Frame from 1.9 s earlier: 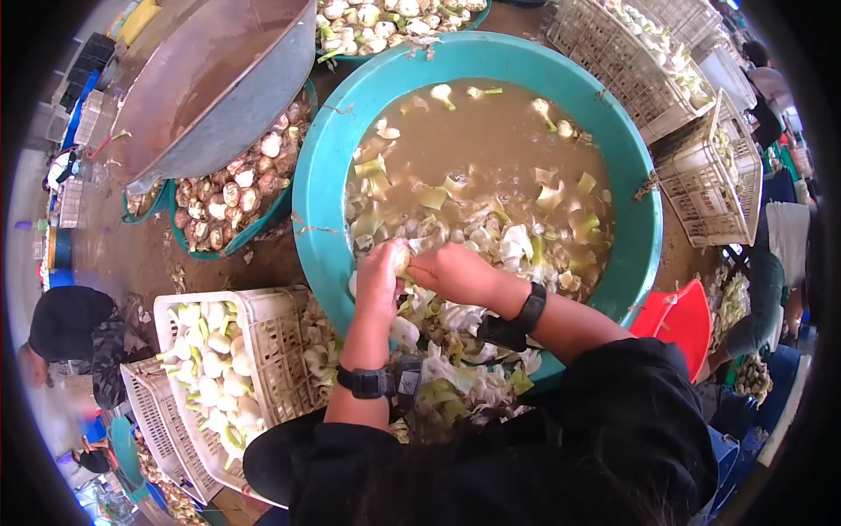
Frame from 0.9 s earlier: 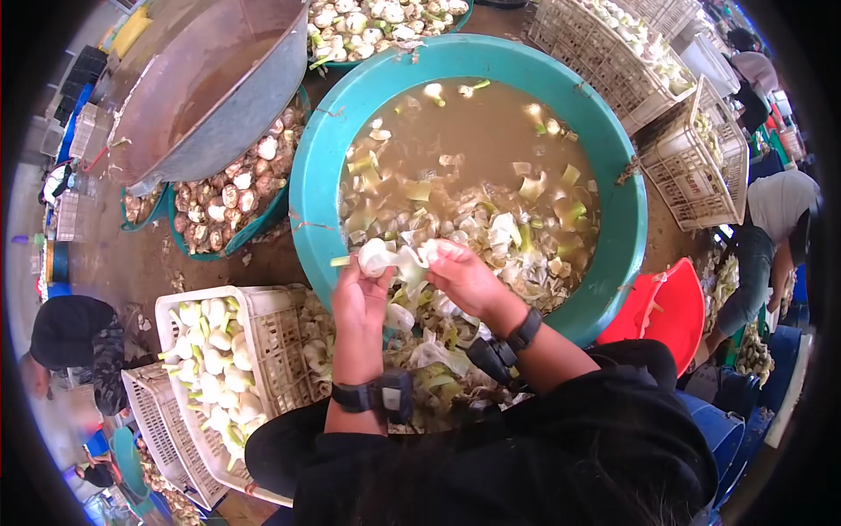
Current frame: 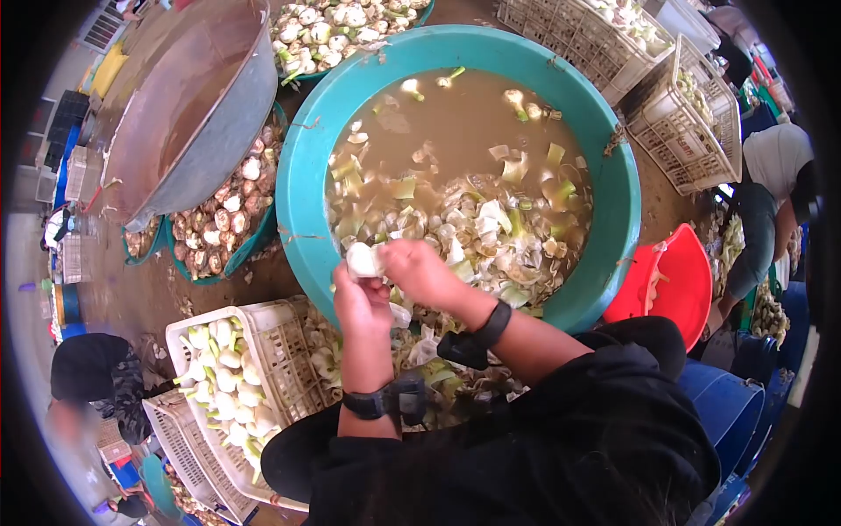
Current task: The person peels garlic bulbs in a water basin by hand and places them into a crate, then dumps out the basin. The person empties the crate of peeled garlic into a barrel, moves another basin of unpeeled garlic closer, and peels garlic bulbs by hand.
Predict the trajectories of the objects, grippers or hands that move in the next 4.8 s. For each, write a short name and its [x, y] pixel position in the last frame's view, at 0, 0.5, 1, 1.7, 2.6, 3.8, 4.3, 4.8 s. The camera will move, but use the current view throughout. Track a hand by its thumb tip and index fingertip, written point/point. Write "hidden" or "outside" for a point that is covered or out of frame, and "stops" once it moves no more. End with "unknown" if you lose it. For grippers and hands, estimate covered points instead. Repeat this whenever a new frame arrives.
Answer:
garlic bulb with green stem: [364, 260] [460, 213] hidden hidden hidden hidden hidden hidden
garlic bulb with green stem: [534, 112] [534, 112] [490, 146] [395, 226] [329, 257] [224, 347] hidden hidden
garlic bulb with green stem: [514, 100] [514, 100] [514, 100] [514, 100] [514, 100] [514, 100] [423, 171] [377, 254]
left hand: [347, 252]/[362, 251] [380, 218]/[399, 228] [473, 225]/[448, 215] [376, 211]/[387, 203] [310, 250]/[328, 245] [220, 376]/[228, 350] [424, 180]/[395, 168] [364, 234]/[367, 228]
right hand: [386, 249]/[394, 263] [488, 181]/[449, 196] [540, 124]/[541, 127] [403, 225]/[402, 238] [452, 180]/[438, 178] [482, 125]/[477, 108] [433, 181]/[428, 169] [393, 243]/[395, 251]

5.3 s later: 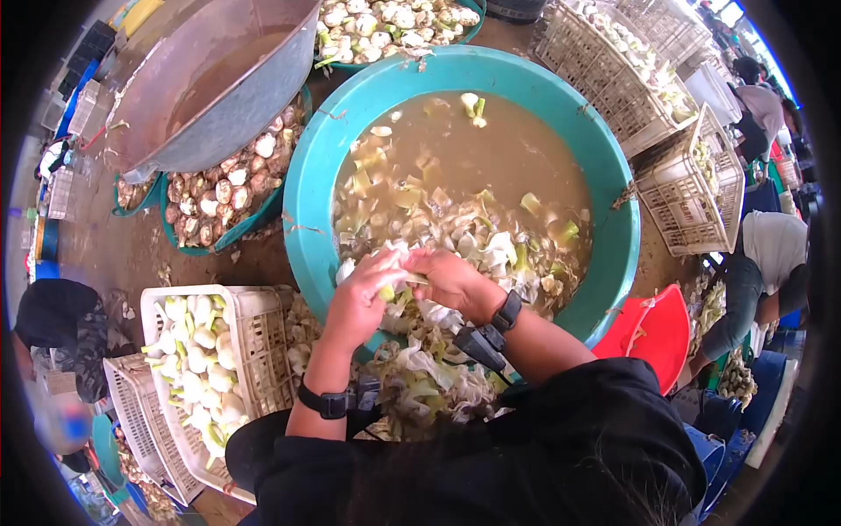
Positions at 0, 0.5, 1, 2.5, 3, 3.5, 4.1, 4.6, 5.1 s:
garlic bulb with green stem: [390, 270] [352, 262] [318, 256] hidden hidden hidden hidden hidden hidden
garlic bulb with green stem: [469, 101] [469, 101] [469, 101] [419, 240] [442, 246] [372, 250] [544, 241] hidden hidden
garlic bulb with green stem: [480, 120] [480, 120] [480, 120] [480, 120] [480, 120] [480, 120] [480, 120] [492, 112] [411, 196]
left hand: [389, 286]/[399, 263] [323, 249]/[323, 259] [291, 262]/[305, 267] [404, 251]/[402, 230] [405, 263]/[416, 247] [349, 243]/[364, 245] [436, 218]/[431, 212] [483, 274]/[467, 253] [406, 173]/[416, 191]
right hand: [403, 258]/[395, 263] [379, 272]/[372, 253] [350, 248]/[346, 239] [414, 243]/[413, 249] [433, 242]/[422, 247] [507, 219]/[495, 215] [534, 216]/[491, 215] [494, 110]/[489, 118] [427, 206]/[431, 212]

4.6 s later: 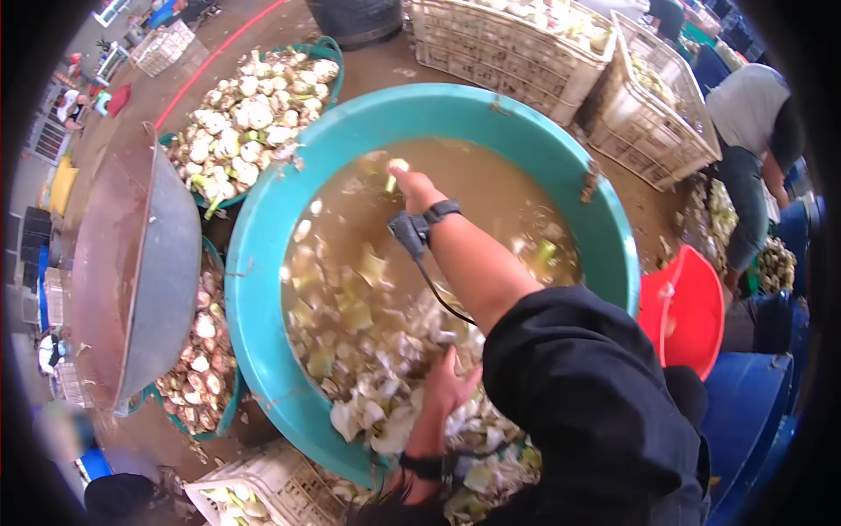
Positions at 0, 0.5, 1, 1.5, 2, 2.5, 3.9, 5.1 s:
large teal plastic basin: [431, 283] [431, 283] [431, 283] [431, 283] [431, 283] [431, 283] [431, 283] [499, 316]
garlic bulb with green stem: [397, 168] [349, 340] [349, 420] [336, 466] [322, 498] hidden hidden hidden
left hand: [472, 361]/[447, 340] [329, 326]/[353, 329] [334, 405]/[344, 392] [311, 465]/[314, 452] [291, 502]/[304, 489] outside/[284, 503] [431, 397]/[418, 403] outside
right hand: [398, 166]/[398, 176] [370, 348]/[379, 347] [361, 409]/[363, 409] [383, 480]/[370, 467] outside/[355, 502] [429, 367]/[428, 339] [486, 384]/[487, 373] [727, 270]/[715, 266]

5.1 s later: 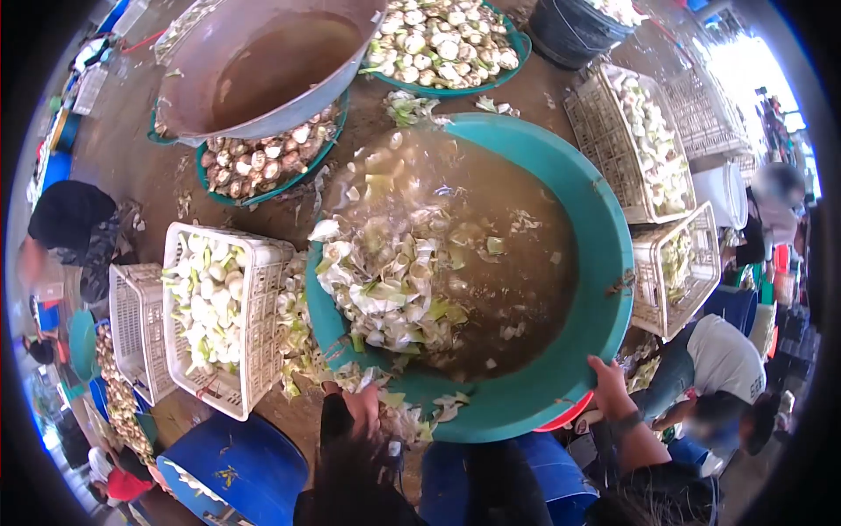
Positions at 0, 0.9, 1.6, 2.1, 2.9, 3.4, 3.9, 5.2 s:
large teal plastic basin: [470, 276] [472, 285] [502, 322] [492, 324] [471, 327] [481, 321] [512, 326] [532, 327]
garlic bulb with green stem: hidden hidden hidden hidden hidden [379, 212] [506, 292] hidden
left hand: [374, 376]/[355, 359] [359, 387]/[347, 386] [383, 405]/[366, 390] [341, 378]/[346, 372] [341, 366]/[319, 351] [395, 213]/[366, 196] [511, 297]/[502, 297] [482, 343]/[485, 326]
right hand: [590, 355]/[587, 350] [586, 380]/[582, 377] [634, 399]/[618, 399] [611, 410]/[599, 401] [577, 439]/[563, 432] [582, 435]/[569, 428] [567, 462]/[553, 455] [567, 443]/[563, 440]

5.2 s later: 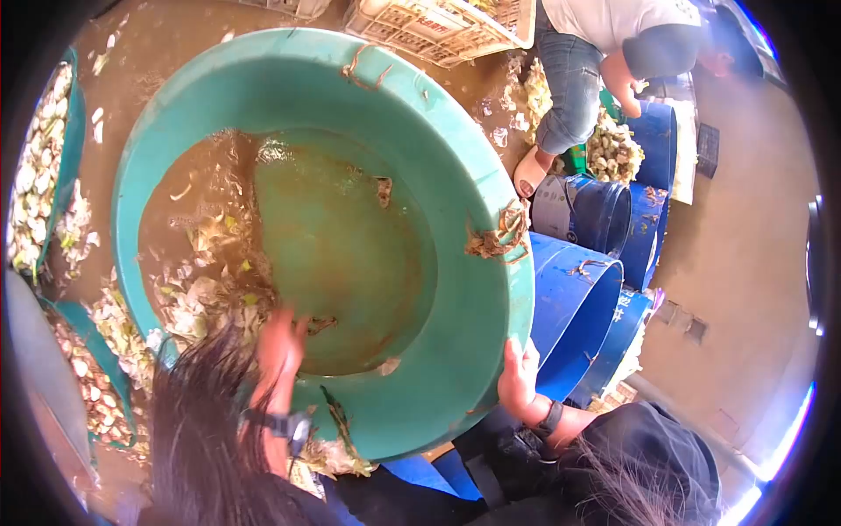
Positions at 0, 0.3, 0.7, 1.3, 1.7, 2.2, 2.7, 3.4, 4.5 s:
large teal plastic basin: [326, 247] [313, 245] [322, 240] [329, 272] [331, 276] [330, 256] [244, 323] hidden outside
left hand: [308, 321]/[294, 295] [517, 257]/[531, 213] [391, 182]/[364, 156] [287, 352]/[282, 343] [360, 375]/[363, 368] [399, 195]/[379, 157] [335, 434]/[299, 418] [381, 417]/[359, 398] [259, 462]/[262, 449]
right hand: [508, 338]/[501, 329] [506, 336]/[499, 330] [510, 339]/[500, 330] [522, 336]/[505, 330] [520, 339]/[505, 328] [523, 339]/[503, 332] [453, 301]/[439, 258] unknown

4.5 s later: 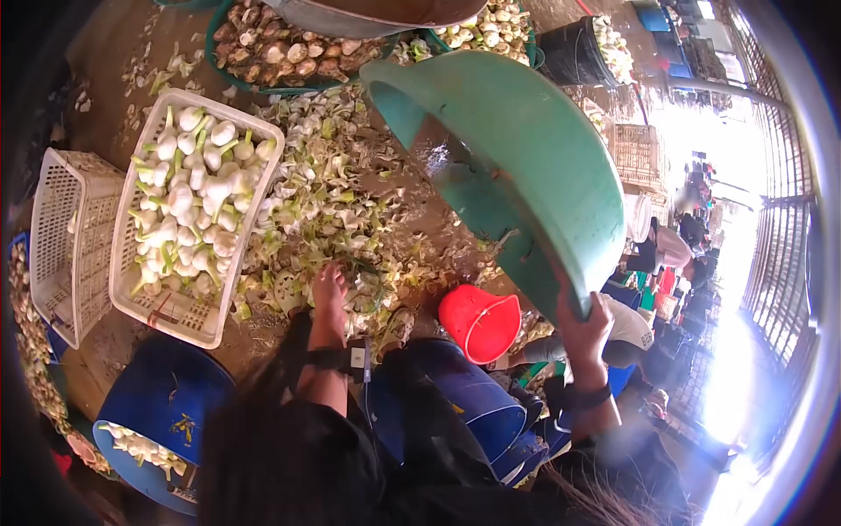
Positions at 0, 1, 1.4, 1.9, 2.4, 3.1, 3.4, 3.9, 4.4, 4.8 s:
large teal plastic basin: [506, 184] [550, 165] [543, 162] [536, 166] [531, 162] [646, 164] [653, 207] [662, 187] [717, 67] [619, 0]
left hand: [331, 260]/[334, 261] [536, 280]/[532, 260] [469, 221]/[454, 210] [469, 176]/[463, 156] [467, 158]/[466, 136] [307, 240]/[275, 244] [296, 329]/[268, 332] [348, 197]/[332, 220] [353, 48]/[338, 63] [332, 44]/[320, 60]
right hand: [566, 293]/[579, 296] [627, 279]/[643, 256] [670, 258]/[678, 250] [667, 254]/[673, 251] [664, 246]/[670, 245] [655, 216]/[660, 224] [656, 246]/[656, 252] [685, 219]/[682, 229] [750, 120]/[748, 123] [669, 64]/[660, 65]

